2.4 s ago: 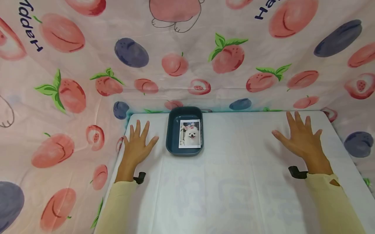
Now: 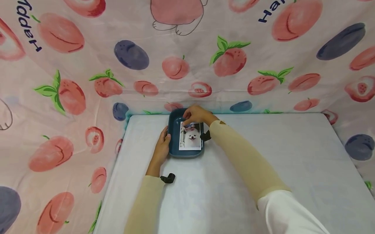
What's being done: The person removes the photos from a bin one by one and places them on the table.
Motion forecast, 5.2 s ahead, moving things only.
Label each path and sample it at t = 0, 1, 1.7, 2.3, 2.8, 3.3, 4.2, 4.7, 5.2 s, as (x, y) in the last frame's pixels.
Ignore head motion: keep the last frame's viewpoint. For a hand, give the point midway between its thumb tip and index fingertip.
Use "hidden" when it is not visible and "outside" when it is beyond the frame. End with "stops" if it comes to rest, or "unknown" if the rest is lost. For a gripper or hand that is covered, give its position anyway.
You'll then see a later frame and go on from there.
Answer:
white dog photo: (190, 136) (188, 138) (187, 139) (184, 138) (184, 131) (197, 124) (219, 127) (218, 131) (217, 132)
right hand: (184, 122) (183, 123) (185, 127) (182, 125) (184, 116) (196, 108) (217, 112) (215, 118) (213, 119)

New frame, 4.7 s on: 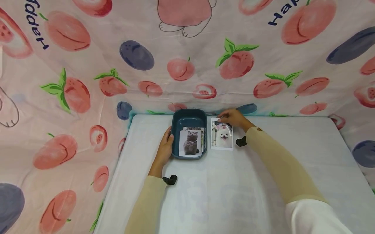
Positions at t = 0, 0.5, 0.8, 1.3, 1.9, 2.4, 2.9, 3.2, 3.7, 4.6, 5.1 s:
right hand: (218, 119) (217, 120) (218, 120) (211, 113) (192, 114) (183, 125) (184, 130) (185, 132) (187, 132) (185, 127) (187, 125)

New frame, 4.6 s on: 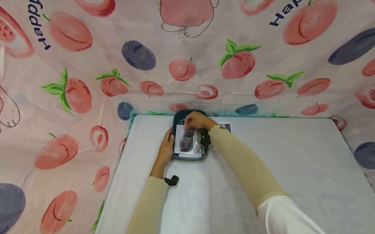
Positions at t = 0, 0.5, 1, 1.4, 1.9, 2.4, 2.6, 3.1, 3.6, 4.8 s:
gray cat photo: (186, 140) (188, 138) (190, 135) (202, 131) (217, 132) (234, 133) (239, 133) (247, 135) stops
right hand: (186, 128) (188, 125) (191, 121) (201, 117) (215, 118) (231, 118) (235, 119) (244, 121) stops

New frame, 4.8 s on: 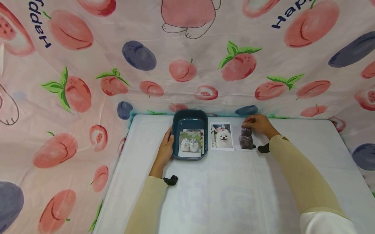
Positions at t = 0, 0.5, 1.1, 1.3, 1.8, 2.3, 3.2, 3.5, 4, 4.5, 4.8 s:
right hand: (244, 124) (235, 120) (205, 115) (197, 115) (184, 121) (182, 129) (184, 132) stops

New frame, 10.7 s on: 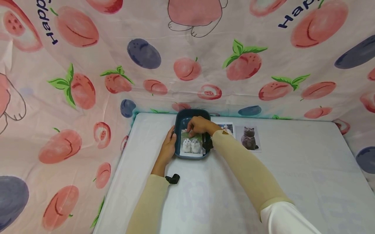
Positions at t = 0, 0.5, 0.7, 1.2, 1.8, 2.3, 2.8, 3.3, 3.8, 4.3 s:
two hamsters photo: (192, 144) (191, 145) (191, 145) (191, 140) (206, 143) (226, 159) (227, 167) stops
right hand: (189, 134) (191, 135) (191, 135) (190, 128) (206, 130) (223, 145) (224, 155) (223, 156) (224, 154) (225, 152)

